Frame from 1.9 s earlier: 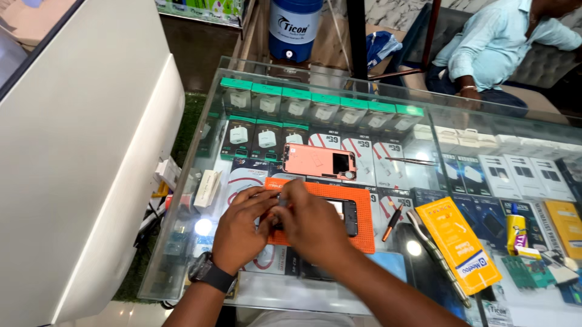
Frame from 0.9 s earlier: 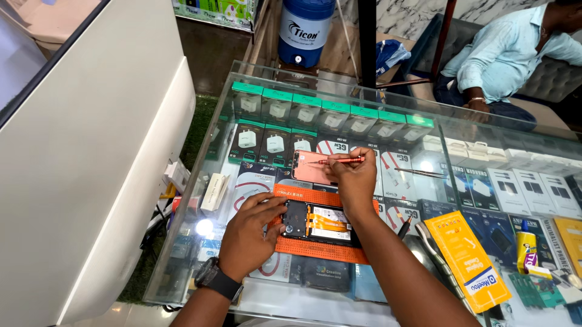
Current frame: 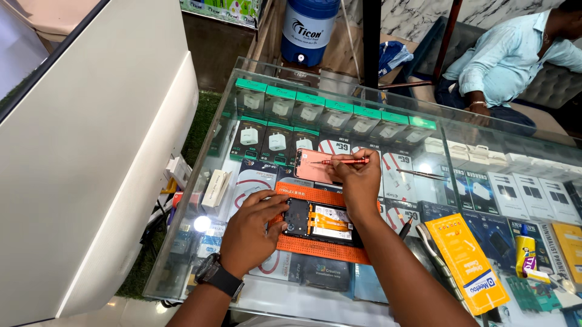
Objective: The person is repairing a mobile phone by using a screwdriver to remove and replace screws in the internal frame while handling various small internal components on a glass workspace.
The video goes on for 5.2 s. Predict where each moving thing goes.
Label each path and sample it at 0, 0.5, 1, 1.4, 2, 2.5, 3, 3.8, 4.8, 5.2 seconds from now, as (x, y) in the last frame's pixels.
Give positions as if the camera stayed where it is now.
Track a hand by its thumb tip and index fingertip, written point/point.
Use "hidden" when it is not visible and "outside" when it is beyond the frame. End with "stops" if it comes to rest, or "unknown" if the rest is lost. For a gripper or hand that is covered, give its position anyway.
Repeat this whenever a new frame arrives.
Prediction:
red precision screwdriver: (343, 162) (335, 195) (323, 205) (321, 205) (320, 205) (322, 205) (320, 205) (321, 203) (320, 204) (304, 207)
right hand: (339, 161)/(355, 155) (334, 196)/(352, 187) (317, 206)/(335, 196) (316, 205)/(333, 196) (314, 205)/(332, 196) (317, 206)/(335, 196) (314, 206)/(332, 196) (316, 204)/(333, 194) (314, 207)/(331, 196) (301, 213)/(309, 204)

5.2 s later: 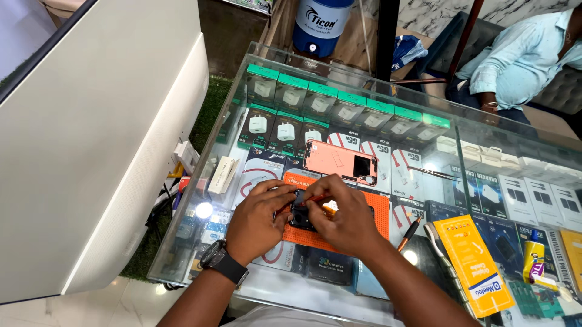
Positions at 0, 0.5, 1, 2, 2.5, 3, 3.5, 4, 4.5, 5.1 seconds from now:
red precision screwdriver: (315, 199) hidden hidden hidden hidden (300, 190) (299, 193) (298, 192) (314, 183) (332, 174)
right hand: (311, 205)/(319, 197) (286, 193)/(296, 180) (297, 199)/(303, 187) (292, 192)/(308, 179) (294, 197)/(303, 181) (298, 201)/(297, 185) (306, 206)/(297, 188) (305, 207)/(298, 191) (294, 202)/(295, 187) (327, 173)/(341, 165)

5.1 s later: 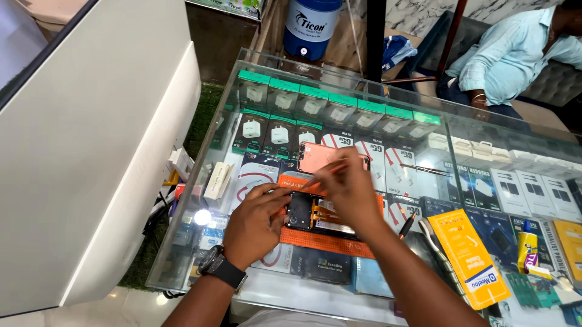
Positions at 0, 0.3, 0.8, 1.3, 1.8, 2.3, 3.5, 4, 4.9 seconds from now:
red precision screwdriver: (325, 174) (346, 161) (334, 156) (340, 158) (378, 194) (405, 221) (367, 222) (335, 212) (332, 212)
right hand: (320, 174)/(333, 166) (342, 159)/(360, 153) (331, 155)/(347, 149) (336, 155)/(353, 150) (371, 194)/(393, 189) (404, 221)/(423, 221) (361, 223)/(382, 219) (333, 214)/(351, 210) (328, 213)/(346, 209)

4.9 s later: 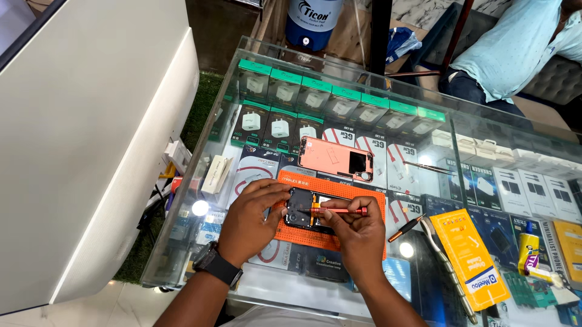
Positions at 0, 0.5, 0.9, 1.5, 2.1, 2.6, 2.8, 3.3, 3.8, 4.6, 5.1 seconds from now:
red precision screwdriver: (334, 211) (333, 211) (325, 204) (327, 205) (314, 204) (296, 195) hidden hidden hidden hidden hidden
right hand: (330, 211)/(349, 208) (326, 212)/(346, 208) (321, 207)/(336, 201) (323, 208)/(340, 201) (307, 213)/(313, 201) (295, 206)/(295, 189) (298, 200)/(315, 186) (283, 205)/(292, 183) (293, 197)/(308, 186) (294, 203)/(312, 186) (292, 215)/(298, 198)

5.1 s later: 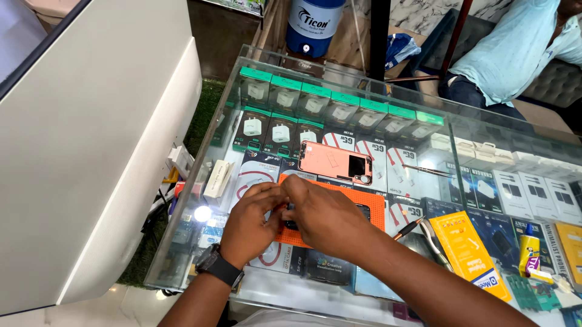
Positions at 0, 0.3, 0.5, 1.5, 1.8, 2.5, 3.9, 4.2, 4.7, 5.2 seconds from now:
red precision screwdriver: hidden hidden (307, 194) (337, 160) (338, 160) (413, 223) (404, 217) stops
right hand: (292, 216)/(299, 200) (302, 208)/(305, 193) (308, 202)/(312, 187) (332, 158)/(347, 153) (336, 158)/(352, 153) (413, 220)/(433, 223) (399, 215)/(418, 218) (398, 215)/(417, 217) stops

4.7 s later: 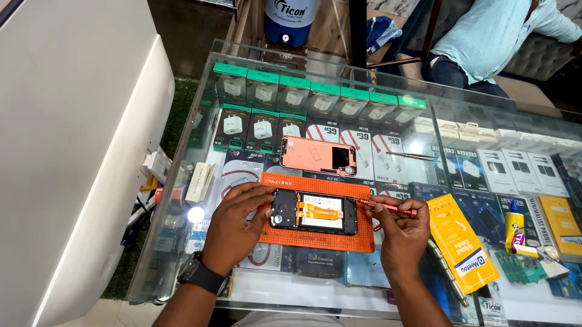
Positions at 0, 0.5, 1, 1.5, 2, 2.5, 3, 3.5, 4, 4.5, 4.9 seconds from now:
red precision screwdriver: (386, 207) (384, 208) (384, 208) (382, 191) (381, 192) (389, 204) (386, 205) (385, 205) (381, 202) (360, 187) (354, 188)
right hand: (381, 205)/(400, 206) (378, 207)/(399, 209) (381, 207)/(401, 208) (378, 190)/(396, 190) (376, 190)/(396, 190) (384, 202)/(405, 203) (380, 205)/(402, 205) (379, 205)/(401, 204) (373, 200)/(393, 199) (354, 193)/(362, 184) (351, 193)/(349, 181)

